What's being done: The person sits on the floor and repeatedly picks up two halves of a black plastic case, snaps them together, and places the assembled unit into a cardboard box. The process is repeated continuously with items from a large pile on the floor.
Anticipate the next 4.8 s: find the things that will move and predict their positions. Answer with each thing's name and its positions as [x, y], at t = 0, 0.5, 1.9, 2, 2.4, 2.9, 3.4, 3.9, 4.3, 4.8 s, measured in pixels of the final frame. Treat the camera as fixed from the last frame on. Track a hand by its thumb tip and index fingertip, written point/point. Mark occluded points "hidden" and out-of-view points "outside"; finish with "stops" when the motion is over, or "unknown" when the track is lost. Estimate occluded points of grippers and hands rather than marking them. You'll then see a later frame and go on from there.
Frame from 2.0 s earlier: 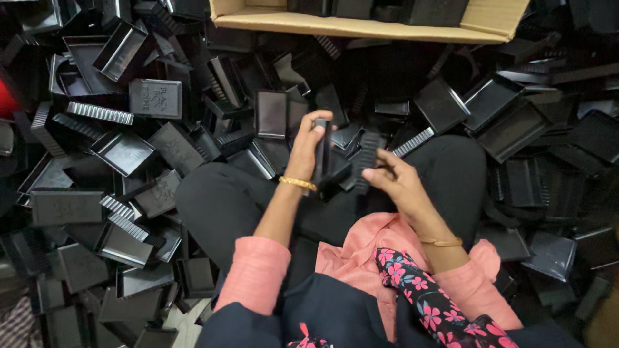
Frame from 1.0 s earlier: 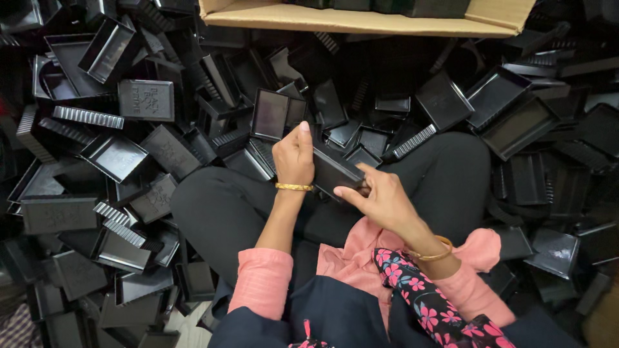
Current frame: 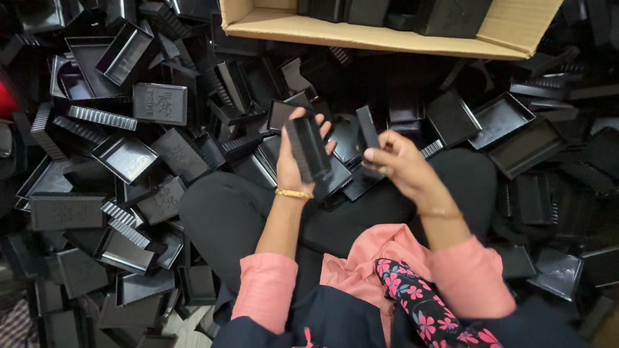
black plastic case tray: [309, 148] [317, 159] hidden hidden hidden hidden hidden hidden hidden hidden
black ribbed case lid: [368, 135] [327, 158] hidden hidden hidden hidden hidden hidden hidden hidden
black plastic case tray: hidden hidden [321, 168] [326, 169] [332, 170] [334, 180] [360, 134] hidden hidden hidden
black ribbed case lid: hidden hidden [338, 153] [346, 153] [344, 167] [338, 175] [360, 131] hidden hidden hidden
black plastic case tray: hidden hidden hidden hidden hidden hidden hidden [342, 154] [332, 166] [335, 180]
black ribbed case lid: [453, 118] [453, 118] [453, 118] [453, 118] [453, 118] [453, 118] [450, 111] [448, 106] [350, 161] [339, 174]
left hand: [283, 130]/[301, 114] [300, 131]/[325, 121] [321, 161]/[317, 129] [332, 161]/[330, 132] [314, 137]/[339, 134] [302, 135]/[317, 150] [322, 143]/[316, 139] [351, 153]/[346, 128] [314, 135]/[335, 135] [299, 135]/[318, 151]
right hand: [367, 152]/[374, 142] [327, 183]/[337, 158] [344, 172]/[346, 154] [340, 179]/[351, 163] [338, 187]/[354, 155] [345, 199]/[357, 177] [397, 139]/[402, 128] [430, 133]/[457, 89] [355, 185]/[366, 153] [352, 196]/[356, 177]

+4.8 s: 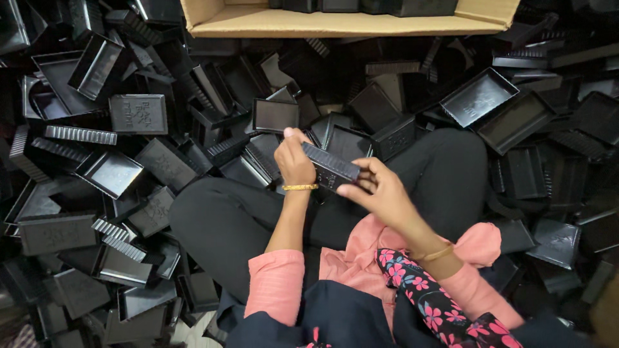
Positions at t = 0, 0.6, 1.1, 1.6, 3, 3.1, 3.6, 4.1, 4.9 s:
black plastic case tray: [328, 173] [373, 8] hidden hidden hidden hidden hidden hidden hidden
black ribbed case lid: [331, 166] [373, 8] hidden hidden hidden hidden hidden hidden hidden
black plastic case tray: hidden hidden [305, 133] [322, 160] hidden hidden hidden hidden hidden
black ribbed case lid: hidden hidden [330, 135] [346, 149] hidden hidden hidden hidden hidden
black plastic case tray: hidden hidden hidden hidden hidden [302, 113] [327, 141] [344, 174] hidden
black ribbed case lid: hidden hidden hidden hidden hidden hidden [351, 107] [348, 168] hidden
left hand: [287, 131]/[309, 145] [239, 84]/[213, 65] [320, 137]/[300, 109] [293, 133]/[321, 124] [322, 112]/[306, 112] [316, 123]/[296, 108] [301, 116]/[314, 112] [316, 129]/[327, 142] [250, 109]/[236, 103]
right hand: [346, 187]/[349, 168] [453, 64]/[439, 47] [336, 162]/[347, 124] [343, 173]/[362, 131] [409, 87]/[404, 80] [380, 114]/[398, 82] [351, 130]/[359, 101] [360, 157]/[346, 169] [446, 83]/[428, 78]

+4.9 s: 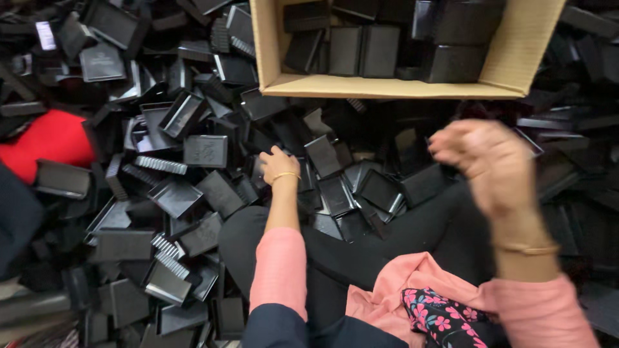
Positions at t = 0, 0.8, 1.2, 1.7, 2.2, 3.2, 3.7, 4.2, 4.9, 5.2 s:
black plastic case tray: hidden [347, 206] [341, 200] [349, 211] [474, 22] hidden hidden hidden hidden hidden
black ribbed case lid: hidden [371, 168] [352, 196] [352, 205] [474, 22] hidden hidden hidden hidden hidden
black plastic case tray: hidden hidden hidden hidden hidden [287, 191] [305, 199] [286, 205] hidden hidden
black ribbed case lid: hidden hidden hidden hidden hidden [327, 163] [312, 197] [288, 199] hidden hidden
left hand: [288, 152]/[276, 146] [337, 188]/[333, 161] [314, 171]/[339, 164] [313, 174]/[331, 187] [220, 132]/[202, 131] [246, 168]/[266, 159] [281, 159]/[312, 168] [225, 183]/[266, 187] [282, 164]/[285, 156] [303, 180]/[310, 161]
right hand: [473, 137]/[456, 131] [378, 183]/[400, 159] [348, 225]/[364, 190] [366, 232]/[375, 211] [495, 104]/[491, 86] [322, 190]/[335, 182] [322, 214]/[317, 192] [313, 217]/[320, 197] [338, 230]/[323, 206] [402, 182]/[404, 176]

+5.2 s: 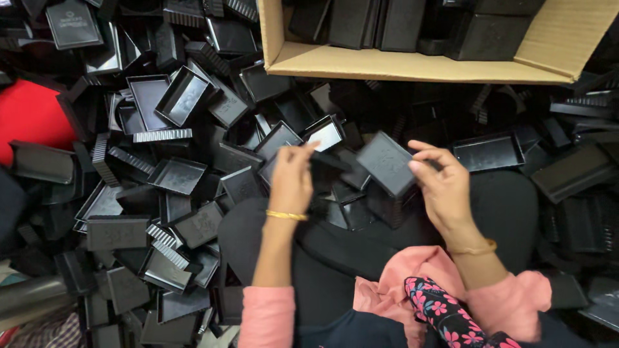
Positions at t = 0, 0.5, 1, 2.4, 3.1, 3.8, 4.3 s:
black plastic case tray: [324, 169] [348, 192] [348, 189] hidden hidden hidden hidden
black ribbed case lid: [389, 163] [365, 182] [355, 189] hidden hidden hidden hidden
black plastic case tray: hidden hidden hidden [267, 128] [345, 184] [355, 204] [475, 38]
black ribbed case lid: hidden hidden hidden hidden [355, 182] [359, 199] [475, 38]
left hand: [306, 163]/[315, 143] [323, 168]/[331, 157] [308, 165]/[342, 158] [307, 145]/[290, 127] [325, 158]/[342, 148] [328, 156]/[331, 170] [282, 116]/[273, 126]
right hand: [412, 168]/[414, 161] [362, 211]/[382, 172] [353, 220]/[367, 180] [378, 152]/[395, 118] [353, 213]/[362, 175] [374, 213]/[363, 207] [513, 92]/[469, 81]

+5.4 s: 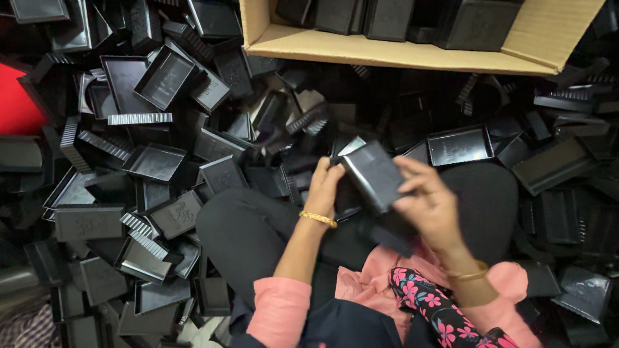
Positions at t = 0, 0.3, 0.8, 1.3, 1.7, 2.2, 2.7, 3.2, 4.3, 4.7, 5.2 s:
black plastic case tray: [343, 193] [343, 185] [347, 191] [352, 203] [486, 58] hidden hidden hidden hidden hidden hidden
black ribbed case lid: [374, 176] [376, 180] [354, 188] [356, 199] [486, 58] hidden hidden hidden hidden hidden hidden
black plastic case tray: hidden hidden hidden hidden hidden [293, 145] [331, 173] [330, 191] hidden hidden hidden
black ribbed case lid: hidden hidden hidden hidden hidden [369, 154] [339, 169] [333, 186] hidden hidden hidden
black plastic case tray: hidden hidden hidden hidden hidden hidden hidden hidden [334, 153] [323, 170] [333, 171]
black ribbed case lid: hidden hidden hidden hidden hidden hidden hidden hidden [391, 139] [353, 180] [365, 162]
left hand: [347, 165]/[346, 163] [317, 163]/[335, 151] [321, 163]/[350, 153] [329, 158]/[320, 177] [315, 137]/[300, 124] [269, 136]/[272, 125] [299, 146]/[328, 133] [284, 150]/[312, 168] [316, 147]/[305, 125] [301, 145]/[326, 135] [311, 148]/[330, 137]
right hand: [394, 204]/[402, 193] [367, 215]/[385, 183] [358, 226]/[365, 188] [366, 219]/[373, 199] [465, 118]/[468, 104] [363, 177]/[383, 149] [339, 204]/[352, 168] [350, 214]/[363, 190] [397, 151]/[405, 140] [352, 203]/[362, 178] [357, 187]/[377, 150]

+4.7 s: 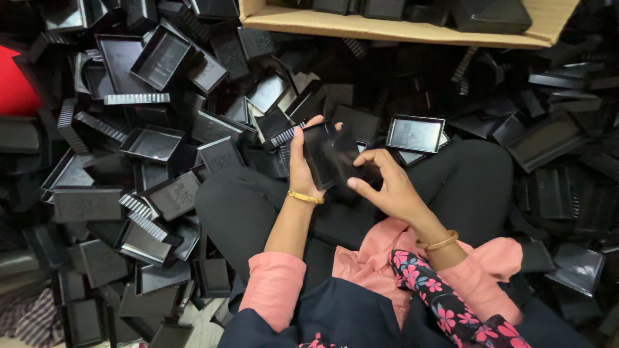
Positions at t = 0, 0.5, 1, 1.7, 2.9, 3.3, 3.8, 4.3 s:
black plastic case tray: [321, 155] [330, 155] [340, 177] hidden hidden hidden hidden hidden
black ribbed case lid: [350, 164] [362, 145] [346, 171] hidden hidden hidden hidden hidden
black plastic case tray: hidden hidden hidden hidden [299, 119] [275, 131] [334, 166] [335, 158]
black ribbed case lid: hidden hidden hidden hidden hidden [358, 128] [352, 146] [342, 154]
left hand: [298, 129]/[323, 119] [309, 133]/[328, 122] [317, 132]/[331, 143] [264, 105]/[254, 99] [302, 141]/[274, 94] [233, 130]/[250, 108] [308, 127]/[337, 114] [309, 130]/[331, 113]
right hand: [350, 187]/[359, 162] [355, 171]/[374, 134] [360, 180]/[351, 167] [423, 80]/[394, 77] [379, 164]/[386, 161] [333, 155]/[340, 143] [359, 179]/[367, 152] [343, 190]/[355, 150]

